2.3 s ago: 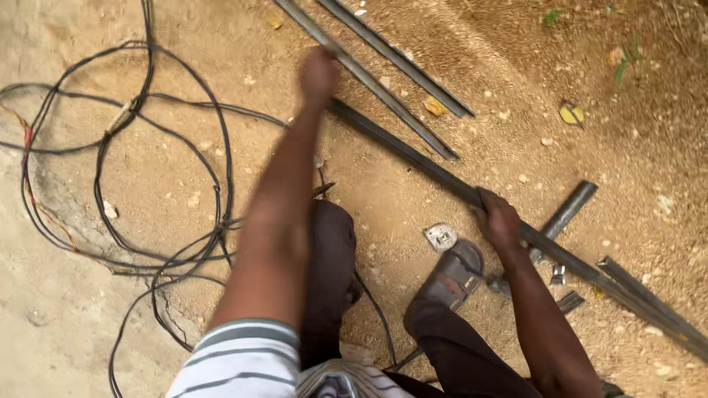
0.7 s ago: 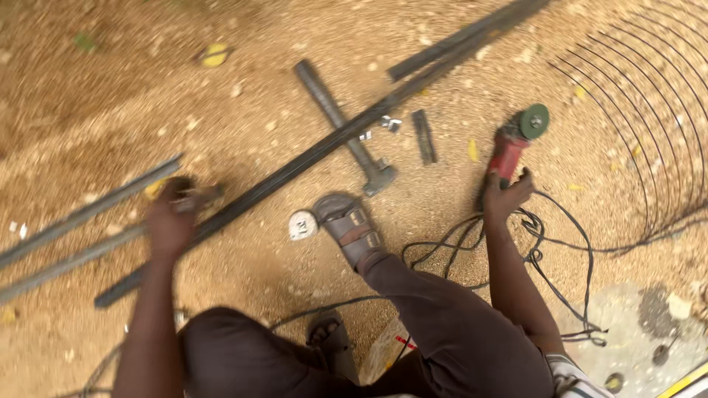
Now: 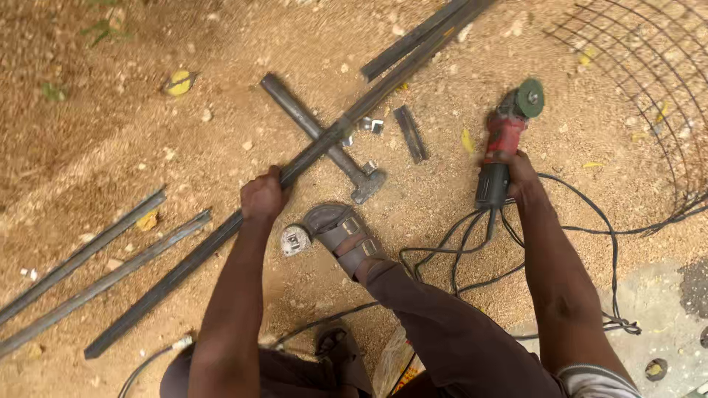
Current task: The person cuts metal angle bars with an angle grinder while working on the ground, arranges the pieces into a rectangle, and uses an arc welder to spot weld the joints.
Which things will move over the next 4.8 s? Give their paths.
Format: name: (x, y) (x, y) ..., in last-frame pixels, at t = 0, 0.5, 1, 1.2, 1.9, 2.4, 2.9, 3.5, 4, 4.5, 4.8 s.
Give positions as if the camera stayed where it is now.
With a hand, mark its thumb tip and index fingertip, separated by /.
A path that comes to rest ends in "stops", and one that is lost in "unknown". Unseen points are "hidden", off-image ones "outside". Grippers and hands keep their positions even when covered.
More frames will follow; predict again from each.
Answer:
red angle grinder: (506, 142) (431, 109) (399, 114) (397, 139) (385, 150) (382, 144) (378, 140) (407, 154) (384, 149) stops
dark steel angle bar: (271, 188) (239, 215) (239, 215) (231, 222) (229, 227) (225, 226) (221, 233) (224, 231) (225, 233) (220, 238) (220, 238)
left hand: (291, 186)/(278, 170) (412, 215)/(388, 158) (406, 208)/(386, 159) (319, 179)/(299, 159) (301, 176)/(287, 163) (306, 185)/(284, 180) stops
right hand: (491, 157)/(492, 151) (429, 133)/(420, 114) (404, 143)/(418, 102) (408, 162)/(420, 101) (399, 175)/(408, 115) (398, 168)/(406, 106) (398, 166)/(406, 104) (421, 186)/(433, 122) (402, 178)/(412, 113) stops

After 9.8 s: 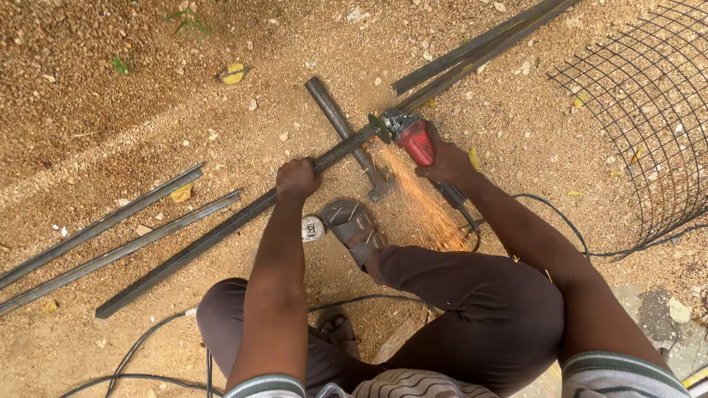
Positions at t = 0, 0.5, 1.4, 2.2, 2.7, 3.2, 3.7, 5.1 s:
red angle grinder: (416, 145) (422, 153) (419, 150) (418, 149) (423, 156) (433, 156) (427, 160) (443, 176)
right hand: (418, 173)/(431, 119) (422, 178)/(433, 125) (420, 177)/(433, 124) (418, 176)/(433, 126) (422, 180)/(435, 128) (425, 179)/(443, 128) (423, 185)/(436, 133) (436, 199)/(453, 154)

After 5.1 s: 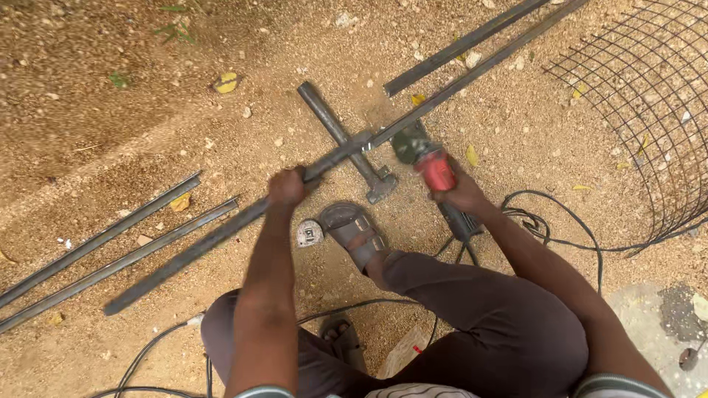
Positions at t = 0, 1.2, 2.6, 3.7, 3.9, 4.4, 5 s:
red angle grinder: (436, 174) (465, 157) (493, 167) (493, 167) (493, 167) (493, 167) hidden
dark steel angle bar: (243, 219) (255, 219) (255, 219) (255, 219) (255, 219) (255, 219) (224, 239)
white round tape measure: (310, 233) (310, 233) (301, 243) (256, 239) (261, 246) hidden hidden
left hand: (320, 183)/(304, 177) (395, 226)/(399, 209) (309, 251)/(304, 225) (278, 233)/(268, 239) (280, 243)/(273, 249) (296, 250)/(290, 253) (226, 300)/(220, 285)
right hand: (431, 198)/(446, 152) (457, 167)/(463, 153) (340, 257)/(341, 247) (336, 255)/(337, 244) (338, 259)/(338, 248) (342, 259)/(342, 246) (285, 197)/(271, 179)

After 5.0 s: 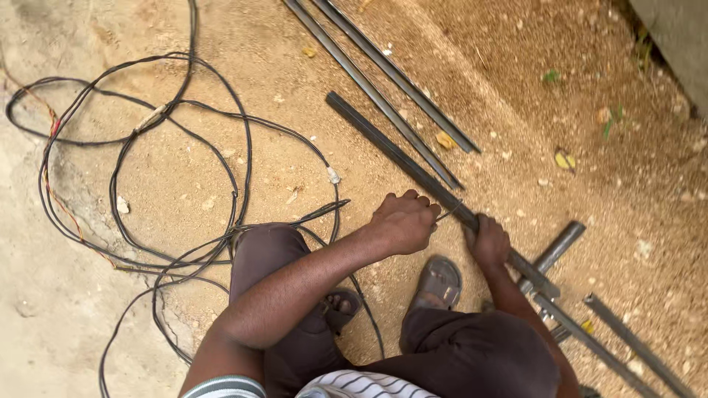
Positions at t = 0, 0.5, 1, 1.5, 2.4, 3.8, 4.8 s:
dark steel angle bar: (442, 196) (394, 166) (243, 123) (246, 145) (197, 179) hidden hidden
short steel angle bar: hidden hidden hidden hidden (237, 182) hidden outside
long grey steel angle bar: (371, 90) (371, 90) (371, 90) (347, 66) (361, 60) hidden hidden
long dark steel angle bar: (389, 69) (389, 69) (389, 69) (389, 69) (363, 51) hidden hidden
white round tape measure: hidden (344, 229) (244, 154) (263, 186) hidden hidden hidden
left hand: (430, 229)/(430, 215) (386, 207)/(366, 187) (275, 130)/(266, 133) (298, 165)/(287, 162) (307, 179)/(302, 187) unknown
right hand: (463, 228)/(478, 212) (456, 231)/(458, 224) (361, 173)/(346, 174) (408, 125)/(409, 120) (411, 124)/(423, 105) outside/(283, 340) unknown

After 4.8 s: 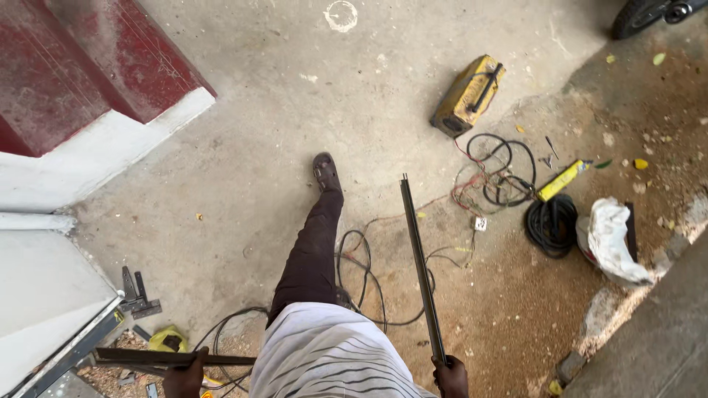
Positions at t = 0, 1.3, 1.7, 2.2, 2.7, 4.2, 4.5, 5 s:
dark steel angle bar: (171, 358) outside (286, 7) outside outside outside outside outside
short steel angle bar: (171, 362) (278, 16) (285, 30) (294, 33) stops
long grey steel angle bar: (426, 293) outside outside outside outside stops
long dark steel angle bar: (430, 291) outside outside outside outside stops
white round tape measure: hidden outside (273, 7) outside hidden (272, 13) stops
left hand: (210, 341)/(199, 349) outside (294, 5)/(287, 4) outside outside outside outside outside
right hand: (428, 348)/(432, 355) outside (398, 26)/(405, 25) (399, 19)/(398, 16) (340, 13)/(336, 12) outside stops

